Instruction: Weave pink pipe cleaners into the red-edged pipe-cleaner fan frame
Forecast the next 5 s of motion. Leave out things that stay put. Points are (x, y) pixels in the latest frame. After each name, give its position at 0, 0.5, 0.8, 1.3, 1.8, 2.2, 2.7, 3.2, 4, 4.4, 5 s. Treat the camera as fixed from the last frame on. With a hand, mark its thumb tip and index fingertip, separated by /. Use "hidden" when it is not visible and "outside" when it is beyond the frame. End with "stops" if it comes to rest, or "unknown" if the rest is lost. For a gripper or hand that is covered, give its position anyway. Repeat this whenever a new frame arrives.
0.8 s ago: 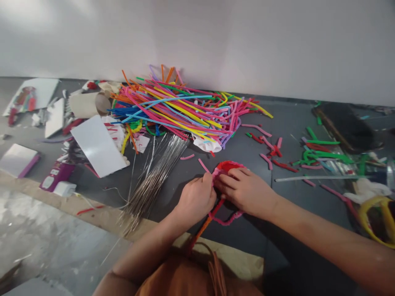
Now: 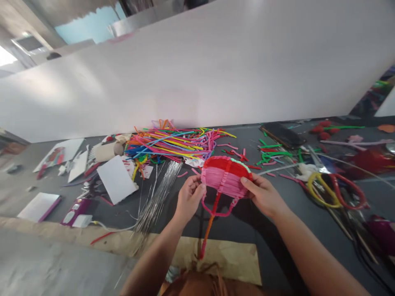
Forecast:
pink and red woven pipe-cleaner fan: (222, 183) (211, 191) (213, 188) (213, 188) (214, 189) (215, 187) (216, 187) (215, 188) (213, 190) (216, 194) (209, 181)
left hand: (205, 185)/(203, 179) (199, 189)/(198, 185) (219, 216)/(222, 200) (220, 217)/(222, 201) (222, 222)/(223, 201) (214, 203)/(220, 203) (214, 207)/(224, 203) (214, 202)/(222, 200) (204, 197)/(203, 185) (201, 205)/(193, 187) (200, 188)/(201, 189)
right hand: (241, 179)/(237, 179) (246, 190)/(238, 187) (235, 204)/(224, 202) (234, 201)/(224, 203) (243, 193)/(229, 191) (239, 196)/(229, 190) (239, 195)/(229, 189) (239, 195)/(229, 190) (239, 191)/(233, 180) (237, 188)/(234, 174) (248, 180)/(244, 179)

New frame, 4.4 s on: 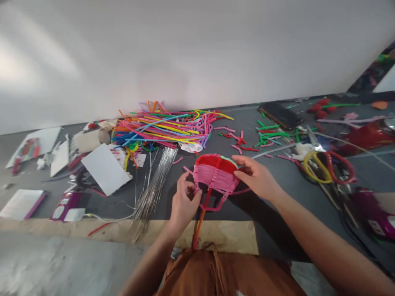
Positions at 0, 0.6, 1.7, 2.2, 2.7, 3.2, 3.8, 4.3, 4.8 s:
pink and red woven pipe-cleaner fan: (214, 178) (208, 166) (219, 167) (219, 167) (215, 161) (218, 163) stops
left hand: (199, 190)/(190, 173) (199, 174)/(199, 175) (210, 179)/(215, 176) (210, 178)/(214, 174) (206, 171)/(206, 170) (199, 170)/(200, 171) (202, 170)/(201, 174) (206, 177)/(205, 182) (203, 175)/(203, 180)
right hand: (235, 171)/(231, 158) (248, 162)/(243, 161) (229, 175)/(229, 177) (230, 171)/(230, 174) (231, 172)/(230, 173) (235, 173)/(236, 176) (239, 172)/(238, 175) (235, 172)/(235, 174) (237, 168)/(238, 173)

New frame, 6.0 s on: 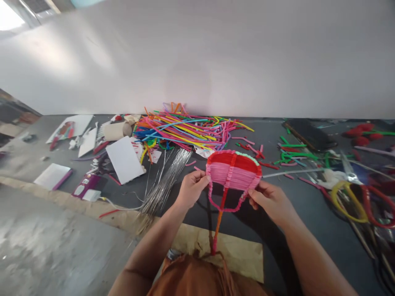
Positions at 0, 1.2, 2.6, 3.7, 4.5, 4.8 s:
right hand: (247, 191)/(247, 194) (255, 183)/(255, 182) (243, 187)/(239, 188) (245, 183)/(241, 183) (256, 177)/(253, 180) (259, 174)/(256, 179)

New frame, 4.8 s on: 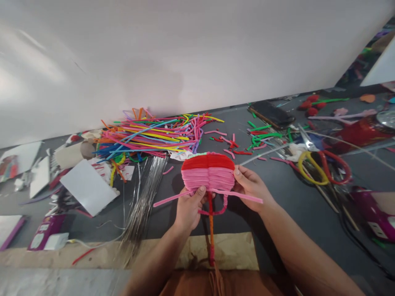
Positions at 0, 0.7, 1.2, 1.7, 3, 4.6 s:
pink and red woven pipe-cleaner fan: (209, 178) (218, 182) (216, 187) stops
left hand: (205, 186)/(203, 185) (199, 201)/(201, 178) (194, 182)/(193, 185) (188, 171)/(192, 178) (192, 169)/(187, 176) (201, 160)/(200, 168)
right hand: (233, 170)/(232, 174) (240, 168)/(234, 166) (238, 172)/(236, 170) (238, 172)/(236, 171) (230, 164)/(230, 170) (218, 160)/(216, 164)

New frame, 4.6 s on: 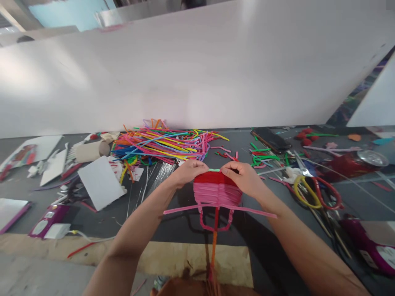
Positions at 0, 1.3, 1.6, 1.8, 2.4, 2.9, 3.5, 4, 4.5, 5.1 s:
pink and red woven pipe-cleaner fan: (217, 194) (211, 197) (215, 188) (213, 183) (215, 176) (214, 176) (216, 176) (215, 178) (215, 178) (218, 179)
left hand: (210, 168)/(207, 175) (208, 173)/(202, 179) (196, 196)/(201, 185) (205, 205)/(210, 194) (213, 185)/(212, 187) (209, 184)/(210, 187) (208, 183)/(208, 185) (217, 191)/(216, 188) (217, 191)/(216, 192) (199, 184)/(200, 185)
right hand: (224, 170)/(221, 174) (232, 200)/(229, 199) (235, 193)/(236, 197) (234, 189)/(233, 189) (231, 182)/(230, 181) (229, 186)/(229, 188) (231, 186)/(231, 188) (228, 188)/(229, 190) (229, 188)/(230, 190) (233, 189)/(233, 192)

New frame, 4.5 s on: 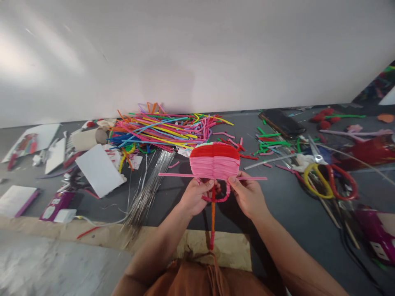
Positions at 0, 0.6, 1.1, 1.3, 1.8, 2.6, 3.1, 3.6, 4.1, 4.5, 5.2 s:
pink and red woven pipe-cleaner fan: (215, 167) (218, 168) (218, 168) (217, 169) (218, 168) (218, 169) (222, 167) (195, 163) (188, 153) (194, 155) (192, 155)
left hand: (216, 181)/(216, 182) (197, 174)/(198, 175) (195, 173)/(192, 176) (195, 173)/(192, 177) (197, 174)/(196, 176) (197, 171)/(196, 175) (208, 184)/(198, 164) unknown
right hand: (230, 178)/(231, 179) (234, 179)/(234, 181) (234, 180)/(235, 181) (233, 180)/(234, 183) (234, 180)/(234, 182) (232, 183)/(233, 184) (236, 181)/(238, 186) (200, 197)/(198, 190) (213, 170)/(208, 168) (217, 163)/(217, 163) (221, 163)/(220, 160)

